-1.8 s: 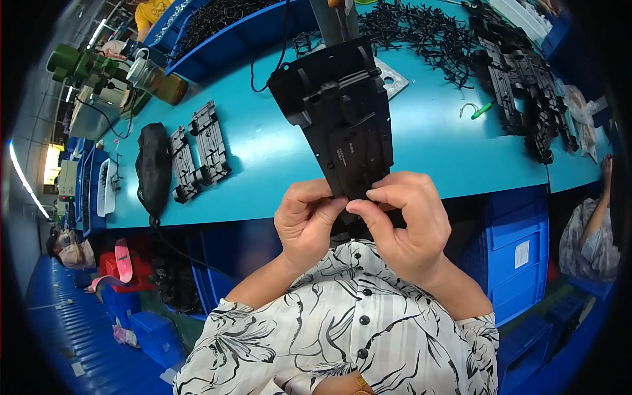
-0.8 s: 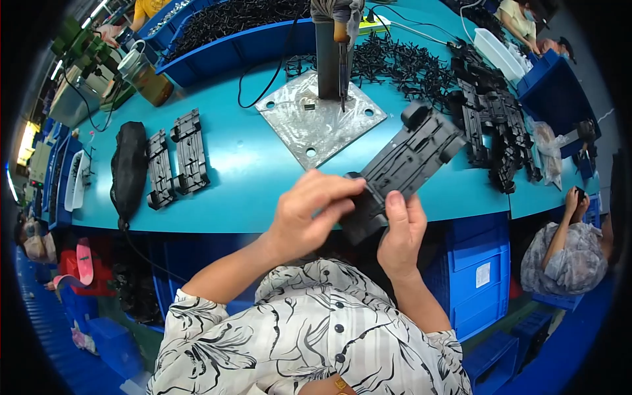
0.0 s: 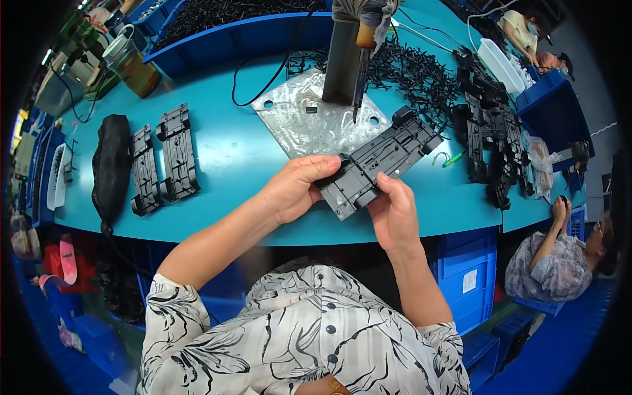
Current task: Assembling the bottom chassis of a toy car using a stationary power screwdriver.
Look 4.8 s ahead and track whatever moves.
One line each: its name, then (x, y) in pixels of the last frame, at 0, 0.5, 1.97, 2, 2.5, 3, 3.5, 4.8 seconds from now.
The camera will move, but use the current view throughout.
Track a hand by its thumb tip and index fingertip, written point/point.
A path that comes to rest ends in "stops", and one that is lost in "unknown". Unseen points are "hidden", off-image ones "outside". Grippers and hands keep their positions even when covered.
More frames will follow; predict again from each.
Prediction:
black toy car chassis: (380, 164) (377, 141) (373, 134) (373, 134) (372, 135) (371, 134) (366, 129) (362, 126)
left hand: (335, 158)/(347, 164) (331, 119)/(346, 135) (327, 106)/(342, 123) (327, 107)/(342, 124) (326, 106)/(342, 124) (328, 109)/(341, 124) (322, 107)/(335, 121) (319, 103)/(333, 120)
right hand: (385, 173)/(369, 167) (381, 149)/(366, 144) (380, 139)/(361, 140) (380, 139)/(361, 140) (381, 138)/(362, 139) (381, 140)/(364, 140) (375, 137)/(360, 139) (373, 132)/(356, 134)

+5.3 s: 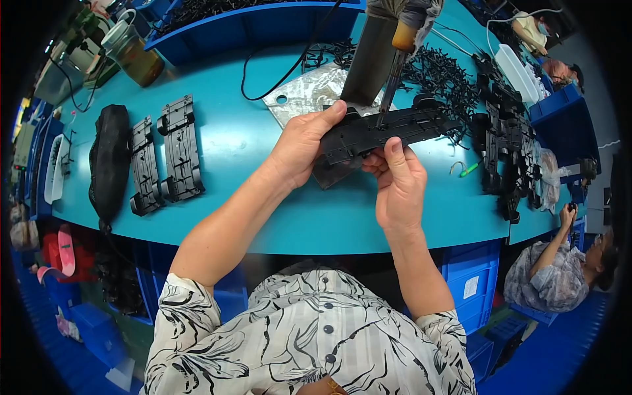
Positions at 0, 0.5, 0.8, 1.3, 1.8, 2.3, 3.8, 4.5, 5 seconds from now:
black toy car chassis: (385, 132) (387, 131) (385, 133) (384, 125) (383, 123) (381, 123) (380, 122) (418, 173) (451, 193)
left hand: (340, 102)/(353, 123) (342, 102)/(354, 125) (341, 106)/(352, 122) (334, 101)/(349, 118) (333, 100)/(347, 117) (333, 101)/(347, 117) (332, 102)/(347, 118) (365, 175)/(369, 171) (389, 200)/(398, 177)
right hand: (397, 139)/(378, 140) (399, 137)/(379, 140) (400, 140)/(380, 145) (396, 134)/(377, 139) (396, 130)/(378, 136) (394, 129)/(377, 135) (393, 129)/(378, 134) (398, 197)/(397, 191) (419, 218)/(424, 206)

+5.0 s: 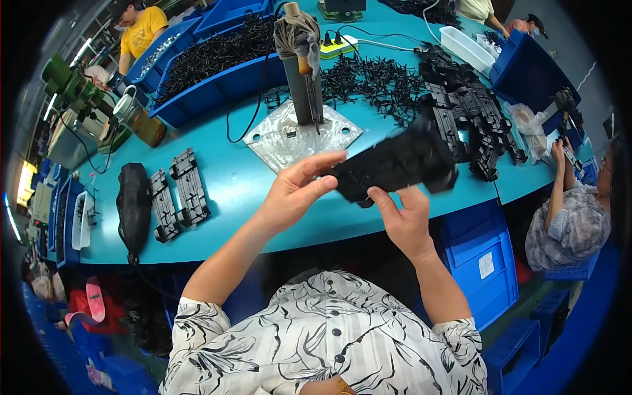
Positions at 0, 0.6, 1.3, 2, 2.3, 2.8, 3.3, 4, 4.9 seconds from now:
black toy car chassis: (393, 164) (345, 227) (343, 262) (342, 254) (342, 254) (342, 232) (350, 224) (347, 227) (335, 203)
left hand: (336, 182)/(344, 165) (338, 191)/(345, 187) (342, 223)/(347, 222) (334, 224)/(340, 223) (334, 227)/(339, 225) (340, 213)/(340, 200) (336, 208)/(342, 191) (325, 187)/(335, 185) (315, 151)/(326, 155)
right hand: (375, 194)/(375, 183) (389, 195)/(387, 189) (364, 224)/(372, 231) (366, 226)/(366, 225) (361, 227)/(362, 226) (340, 231)/(359, 200) (335, 231)/(358, 193) (368, 199)/(365, 184) (358, 161)/(353, 159)

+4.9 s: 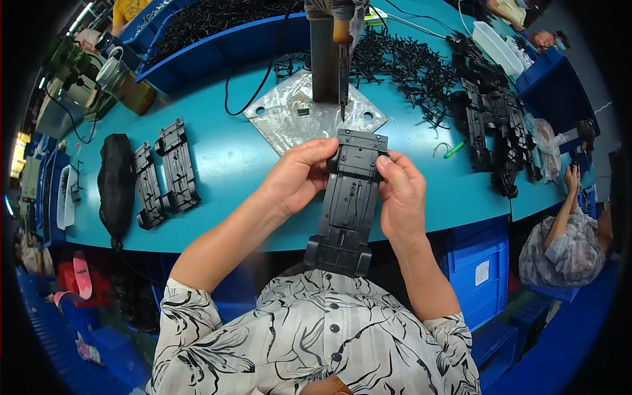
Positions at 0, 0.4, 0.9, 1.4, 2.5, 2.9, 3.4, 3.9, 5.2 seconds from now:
black toy car chassis: (349, 201) (340, 191) (337, 187) (337, 188) (339, 190) (338, 189) (329, 185) (326, 185) (337, 188)
left hand: (331, 137)/(343, 143) (327, 121)/(342, 130) (324, 115)/(341, 125) (325, 114)/(341, 124) (326, 113)/(339, 122) (326, 112)/(339, 122) (308, 115)/(321, 123) (304, 114)/(316, 122) (308, 119)/(319, 127)
right hand: (383, 158)/(375, 152) (381, 144)/(372, 142) (382, 140)/(370, 139) (380, 138)/(369, 138) (383, 139)/(373, 140) (383, 137)/(374, 142) (370, 137)/(357, 139) (362, 133)/(353, 139) (367, 133)/(359, 141)

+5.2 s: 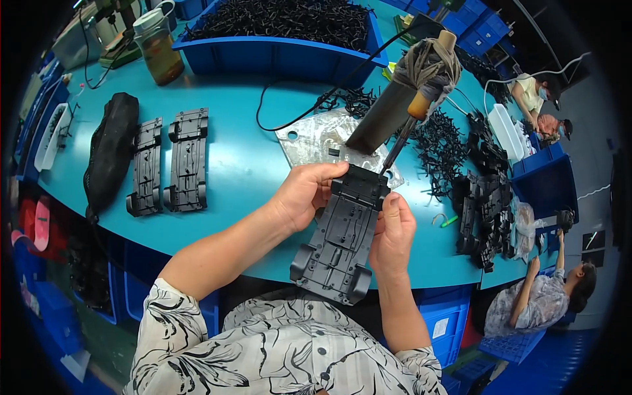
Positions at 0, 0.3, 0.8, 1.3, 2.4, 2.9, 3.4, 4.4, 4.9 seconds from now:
black toy car chassis: (343, 232) (344, 231) (346, 233) (339, 234) (185, 178) (152, 174) stops
black toy car chassis: (468, 217) (468, 217) (468, 217) (468, 217) (468, 217) (468, 217) (483, 197) (365, 250) (364, 252)
small black plastic axle piece: hidden hidden hidden hidden hidden hidden hidden (429, 187) (438, 209)
left hand: (340, 163)/(346, 173) (341, 160)/(349, 171) (344, 160)/(347, 174) (348, 166)/(350, 176) (189, 115)/(189, 123) (147, 113)/(145, 117) (149, 113)/(146, 106) (335, 250)/(335, 244) (338, 250)/(339, 243)
right hand: (390, 194)/(379, 198) (391, 193)/(379, 198) (391, 194)/(379, 198) (386, 199)/(378, 199) (333, 228)/(320, 220) (475, 236)/(483, 232) (475, 233)/(477, 230) (427, 194)/(433, 189) (455, 205)/(453, 202)

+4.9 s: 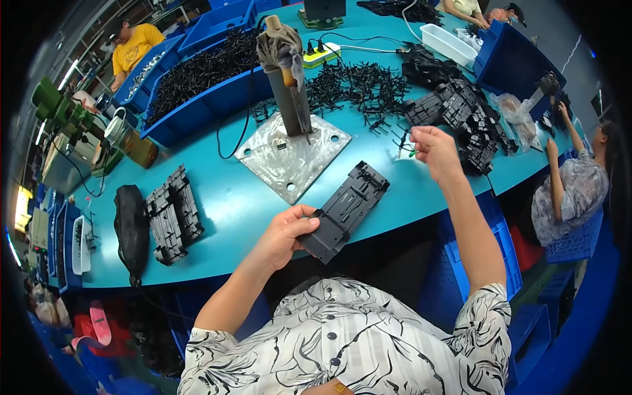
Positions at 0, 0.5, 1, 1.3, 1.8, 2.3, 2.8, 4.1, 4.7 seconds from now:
black toy car chassis: (344, 211) (340, 220) (344, 216) (352, 215) (358, 211) (359, 204) (356, 208) stops
small black plastic axle piece: (403, 143) (396, 175) (396, 181) (353, 233) (354, 243) (363, 246) (359, 248) (361, 253) (360, 255)
left hand: (317, 219)/(320, 214) (319, 234)/(321, 230) (330, 230)/(332, 225) (340, 231)/(340, 227) (344, 235)/(344, 234) (348, 231)/(347, 230) (342, 234)/(342, 237) (350, 252)/(344, 245) (350, 255)/(344, 247)
right hand: (415, 130)/(413, 130) (410, 172)/(409, 174) (405, 185)/(400, 178) (371, 244)/(365, 235) (364, 255)/(356, 248) (368, 251)/(377, 238) (364, 252)/(368, 241) (370, 243)/(371, 246) (370, 244)/(373, 247)

